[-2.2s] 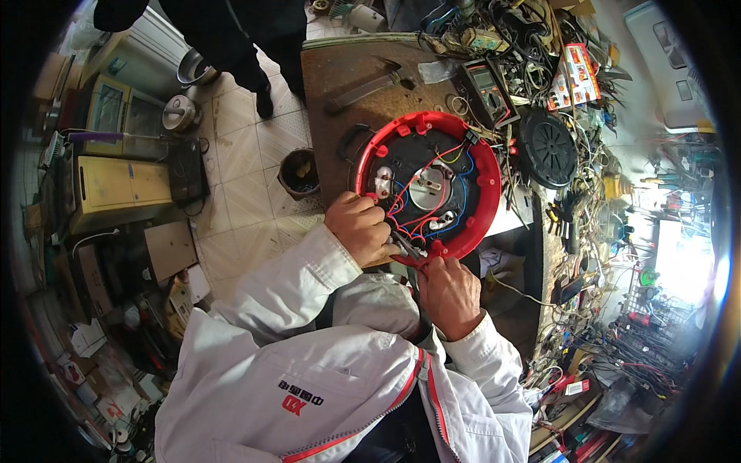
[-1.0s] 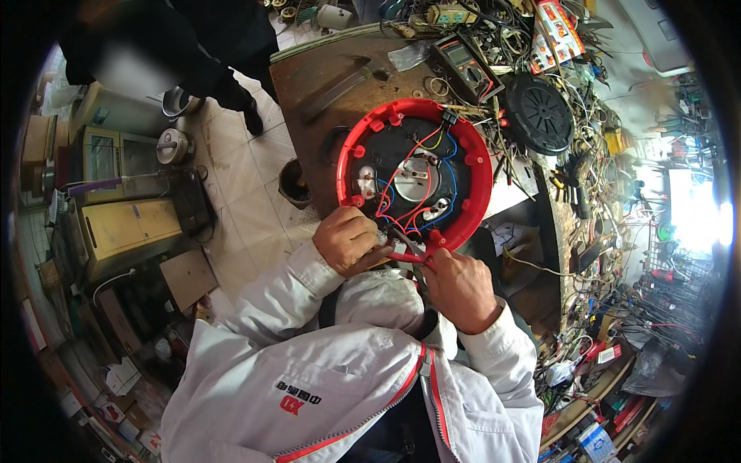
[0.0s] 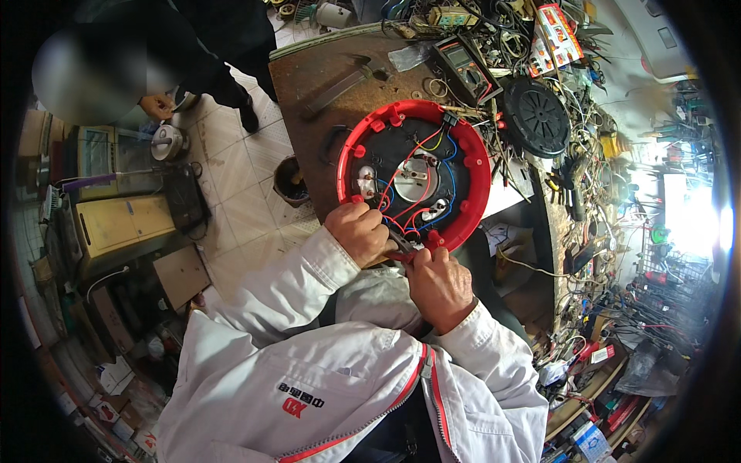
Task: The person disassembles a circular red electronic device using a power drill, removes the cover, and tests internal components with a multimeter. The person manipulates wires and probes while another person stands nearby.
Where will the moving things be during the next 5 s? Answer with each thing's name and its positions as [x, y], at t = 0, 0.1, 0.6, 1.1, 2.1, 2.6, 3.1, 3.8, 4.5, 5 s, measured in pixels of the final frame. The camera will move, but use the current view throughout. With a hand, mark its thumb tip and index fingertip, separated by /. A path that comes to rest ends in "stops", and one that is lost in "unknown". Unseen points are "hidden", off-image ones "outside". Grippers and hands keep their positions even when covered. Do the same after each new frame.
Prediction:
round red electric cooker base: [413, 178] [413, 179] [414, 180] [414, 179] [413, 178] [414, 178] [414, 179] [409, 182] [466, 181] [475, 176]
red-handled needle-nose pliers: [405, 247] [405, 246] [413, 246] [405, 243] [404, 241] [400, 245] [402, 242] [496, 201] [518, 188] [518, 182]
left hand: [387, 245]/[371, 241] [388, 244]/[371, 241] [391, 249]/[374, 242] [388, 249]/[373, 245] [391, 245]/[380, 236] [379, 241]/[372, 243] [392, 244]/[375, 243] [341, 187]/[335, 170] [426, 195]/[417, 160] [442, 180]/[428, 148]
right hand: [409, 265]/[424, 260] [407, 263]/[423, 260] [417, 264]/[433, 266] [422, 264]/[426, 265] [417, 260]/[422, 256] [412, 262]/[417, 263] [413, 263]/[421, 264] [479, 206]/[482, 206] [507, 195]/[502, 192] [510, 191]/[502, 188]

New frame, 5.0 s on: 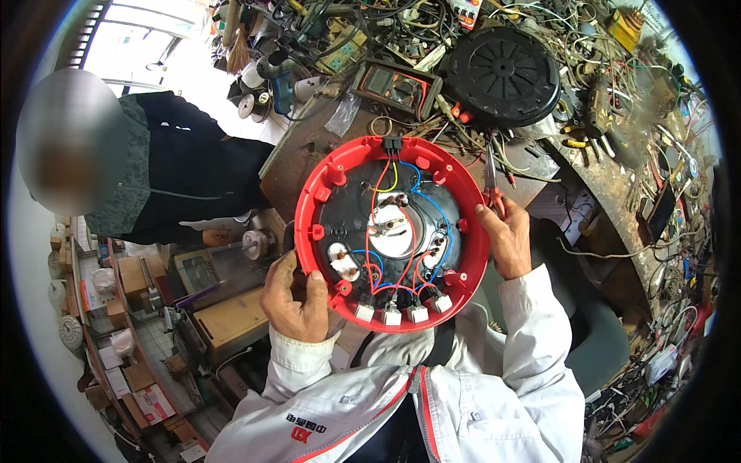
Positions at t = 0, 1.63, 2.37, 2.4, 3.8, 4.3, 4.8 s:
round red electric cooker base: [391, 233] [376, 243] [373, 239] [372, 240] [363, 241] [371, 243] [370, 248]
red-handled needle-nose pliers: [491, 188] [486, 195] [448, 187] stops
left hand: [316, 274]/[301, 251] [315, 264]/[309, 248] [327, 286]/[319, 278] [329, 288]/[321, 279] [344, 286]/[327, 276] [336, 298]/[326, 283] [330, 306]/[326, 296]
right hand: [481, 206]/[479, 203] [485, 194]/[486, 213] [445, 216]/[450, 207] [436, 225]/[440, 215] [369, 278]/[371, 272] [521, 149]/[527, 147] [554, 88]/[559, 96]

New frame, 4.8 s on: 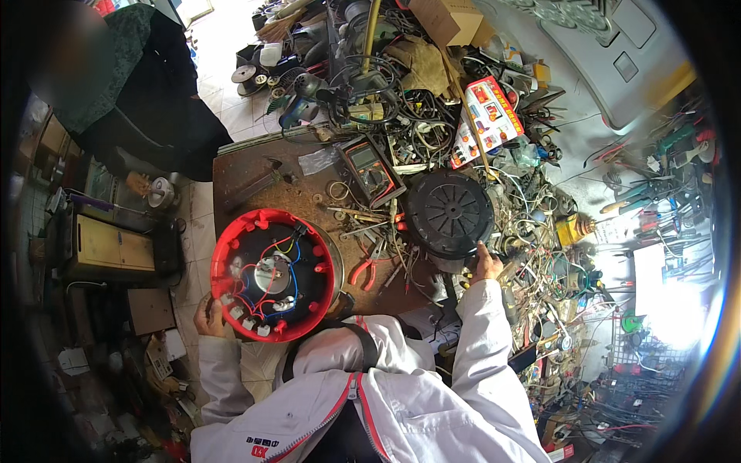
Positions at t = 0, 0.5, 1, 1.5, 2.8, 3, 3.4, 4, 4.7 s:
round black plastic cover: [449, 214] [452, 215] [529, 225] stops
digital multimeter: [370, 171] [370, 171] [370, 171] [370, 171] [370, 171] [369, 169] [385, 167] [390, 178] [397, 178]
left hand: [215, 302]/[215, 291] [217, 300]/[215, 289] [217, 301]/[216, 289] [213, 303]/[213, 291] [219, 305]/[220, 294] [221, 306]/[221, 296] [219, 306]/[216, 296] [377, 194]/[354, 179] [379, 191]/[371, 190]
right hand: [482, 241]/[481, 248] [483, 236]/[481, 234] [554, 250]/[547, 244] [508, 267]/[512, 264] [411, 188]/[421, 190] [390, 171]/[404, 172] [405, 174]/[417, 173] [417, 191]/[428, 191] [395, 217]/[400, 202]

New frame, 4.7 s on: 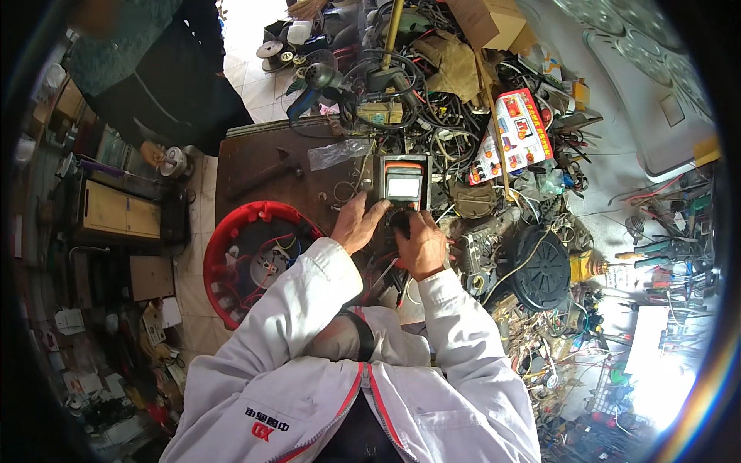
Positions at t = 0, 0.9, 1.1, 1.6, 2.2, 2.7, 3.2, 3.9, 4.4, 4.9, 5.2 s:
digital multimeter: [404, 194] [401, 199] [402, 200] [405, 205] [403, 209] [447, 163] [486, 138] [488, 170] [633, 146] [517, 173] [397, 167]
multimeter test probes with leads: hidden hidden hidden hidden hidden hidden [405, 261] [346, 216] [329, 193] [273, 242] [353, 317]
left hand: [384, 202]/[378, 198] [387, 203]/[381, 201] [386, 204]/[379, 202] [389, 209]/[384, 206] [389, 206]/[385, 203] [395, 216]/[403, 202] [383, 199]/[379, 206] [364, 214]/[345, 214] [327, 191]/[315, 192] [264, 224]/[264, 236] [319, 344]/[339, 307]
right hand: [398, 231]/[406, 216] [408, 231]/[401, 218] [409, 233]/[400, 221] [411, 244]/[402, 231] [437, 202]/[449, 188] [468, 168]/[459, 166] [512, 144]/[499, 142] [500, 184]/[499, 173] [647, 176]/[637, 155] [526, 189]/[526, 181] [409, 177]/[411, 168]

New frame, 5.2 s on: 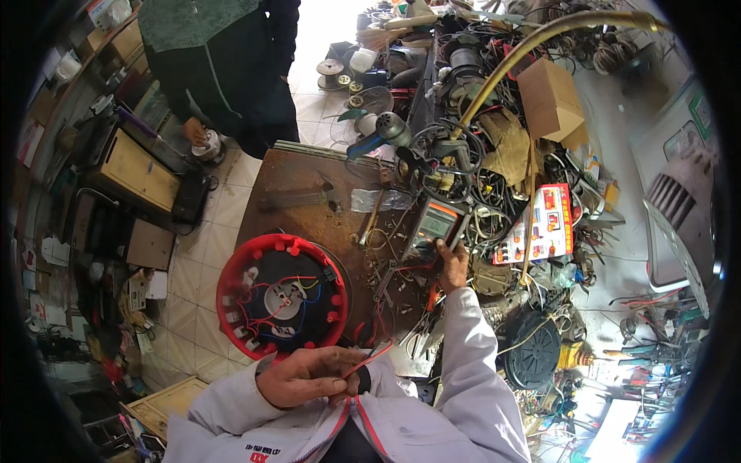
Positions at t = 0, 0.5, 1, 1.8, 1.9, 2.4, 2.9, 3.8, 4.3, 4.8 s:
red-handled needle-nose pliers: hidden hidden hidden [366, 326] [370, 326] [407, 298] [410, 291] stops
digital multimeter: [435, 231] [427, 208] [427, 205] [419, 211] stops
multimeter test probes with leads: [361, 361] [352, 338] [354, 339] [297, 322] [290, 320] [289, 313] [331, 346] [291, 386] [274, 389] [289, 369]
left hand: [340, 386]/[365, 357] [337, 359]/[351, 346] [339, 353]/[352, 343] [279, 302]/[298, 301] [270, 300]/[290, 300] [274, 314]/[290, 310] [313, 333]/[327, 327] [275, 386]/[287, 383] [252, 383]/[263, 384] [249, 359]/[257, 355]
right hand: [442, 242]/[445, 234] [431, 216]/[438, 209] [437, 217]/[448, 213] [348, 370]/[358, 359] [366, 358]/[378, 348] [403, 322]/[408, 320] [337, 380]/[347, 355] [285, 389]/[291, 380] [267, 383]/[271, 376] [274, 366]/[276, 359]

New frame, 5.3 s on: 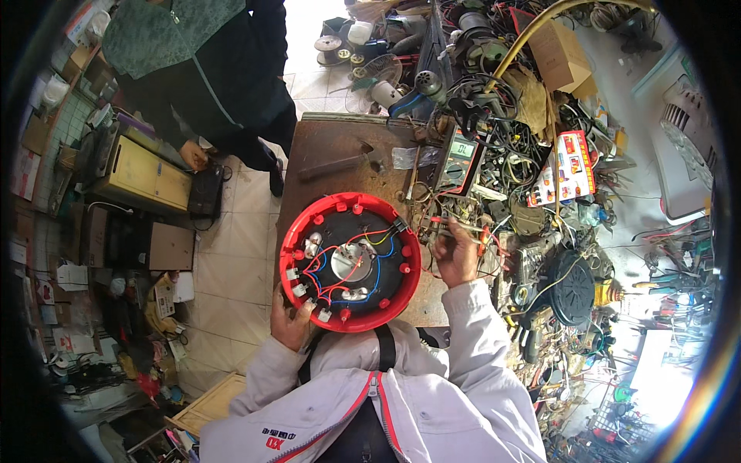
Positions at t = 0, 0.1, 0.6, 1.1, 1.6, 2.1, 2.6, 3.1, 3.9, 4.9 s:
multimeter test probes with leads: [449, 228] [438, 224] [418, 220] [412, 221] [410, 221] [417, 217] [419, 235] [420, 248] [419, 243] [418, 249]
left hand: [307, 304]/[291, 278] [306, 305]/[291, 279] [296, 307]/[286, 286] [296, 309]/[285, 287] [313, 317]/[291, 299] [311, 316]/[282, 289] [299, 311]/[278, 269] [284, 303]/[270, 258] [286, 303]/[275, 260] [280, 286]/[273, 256]
right hand: [453, 220]/[448, 226] [442, 214]/[437, 220] [416, 211]/[413, 219] [413, 211]/[413, 221] [417, 209]/[416, 213] [419, 206]/[417, 214] [422, 226]/[422, 234] [419, 238]/[413, 247] stops

